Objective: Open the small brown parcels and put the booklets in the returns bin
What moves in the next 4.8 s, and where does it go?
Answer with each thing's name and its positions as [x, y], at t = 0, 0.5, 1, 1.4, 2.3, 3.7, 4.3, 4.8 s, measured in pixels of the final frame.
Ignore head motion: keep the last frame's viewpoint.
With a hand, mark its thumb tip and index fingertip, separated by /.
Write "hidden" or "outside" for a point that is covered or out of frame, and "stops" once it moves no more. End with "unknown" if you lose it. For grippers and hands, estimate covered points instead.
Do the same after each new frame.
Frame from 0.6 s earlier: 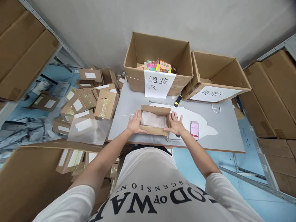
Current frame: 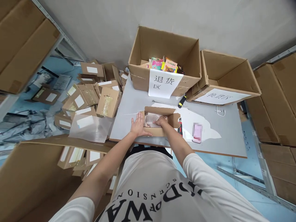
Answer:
peach-colored booklet: hidden hidden [155, 123] [163, 123] [162, 116] [174, 115] [172, 114] [170, 116]
white foam wrapping sleeve: [154, 120] [153, 121] [154, 119] [163, 116] [165, 108] [82, 109] [87, 124] [87, 124]
right hand: [153, 123]/[162, 116] [154, 123]/[162, 119] [158, 119]/[157, 118] [169, 117]/[167, 115] [172, 118]/[172, 115] [179, 118]/[178, 114] [178, 118]/[176, 112] [179, 122]/[176, 115]

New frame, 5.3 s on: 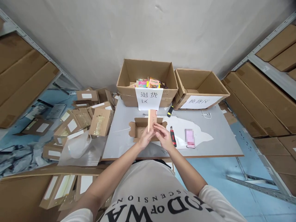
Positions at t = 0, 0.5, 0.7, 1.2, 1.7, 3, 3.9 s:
peach-colored booklet: [152, 121] [154, 124] [154, 124] [152, 119] [151, 123] [153, 83] [154, 83]
left hand: [153, 129]/[155, 122] [149, 129]/[150, 123] [149, 128]/[150, 122] [153, 129]/[154, 123] [144, 127]/[148, 123] [126, 114]/[138, 115] [136, 143]/[134, 138]
right hand: [156, 133]/[154, 127] [160, 130]/[158, 126] [160, 129]/[158, 125] [151, 136]/[151, 128] [160, 130]/[158, 125] [156, 83]/[156, 81] [163, 142]/[161, 134]

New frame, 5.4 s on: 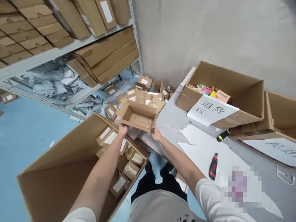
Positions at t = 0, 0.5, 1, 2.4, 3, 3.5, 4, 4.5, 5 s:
small brown cardboard parcel: [138, 116] [126, 108] [121, 117] stops
small brown parcel with white label: [107, 136] [107, 136] [107, 136] [107, 136] [107, 136] [108, 137] [110, 138] [108, 137] [101, 142]
left hand: [130, 126]/[129, 122] [118, 120]/[115, 114] [111, 128]/[109, 122] [74, 169]/[79, 167] [85, 154]/[92, 152] [97, 146]/[102, 144] [105, 145]/[104, 144] [101, 147]/[100, 146] [89, 153]/[93, 151]

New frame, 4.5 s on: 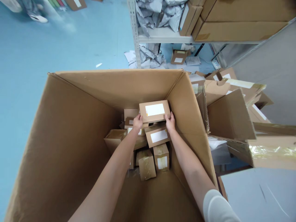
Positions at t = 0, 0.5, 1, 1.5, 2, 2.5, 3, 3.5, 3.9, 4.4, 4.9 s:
small brown parcel with white label: [155, 111] [151, 113] [128, 170] hidden hidden outside outside outside outside outside outside
left hand: [142, 116]/[141, 113] [134, 116]/[137, 115] outside/[75, 151] unknown
right hand: [165, 116]/[171, 112] [166, 121]/[168, 116] outside/[190, 181] unknown

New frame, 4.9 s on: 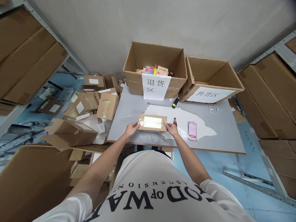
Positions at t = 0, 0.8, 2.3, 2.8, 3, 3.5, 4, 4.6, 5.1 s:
left hand: [141, 124]/[141, 122] [141, 131]/[141, 126] [142, 124]/[140, 121] [140, 134]/[139, 127] [142, 133]/[142, 128] [138, 123]/[139, 122] [140, 122]/[139, 118] [142, 124]/[140, 120] [141, 125]/[139, 119]
right hand: [165, 123]/[164, 126] [164, 134]/[165, 127] [164, 122]/[165, 128] [164, 138]/[165, 129] [163, 136]/[163, 129] [165, 126]/[164, 124] [166, 121]/[166, 128] [164, 123]/[165, 126] [174, 126]/[173, 125]

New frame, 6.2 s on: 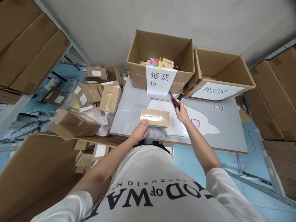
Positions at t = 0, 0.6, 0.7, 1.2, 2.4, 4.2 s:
red and black utility knife: [175, 102] [109, 119] [106, 119] [114, 116] [190, 120] hidden
left hand: [149, 131]/[150, 123] [150, 130]/[150, 121] [149, 131]/[150, 122] [149, 131]/[150, 123] [148, 129]/[151, 122] [153, 125]/[152, 110]
right hand: [176, 109]/[176, 103] [154, 117]/[149, 112] [154, 117]/[148, 113] [155, 117]/[152, 116] [193, 126]/[189, 120] unknown

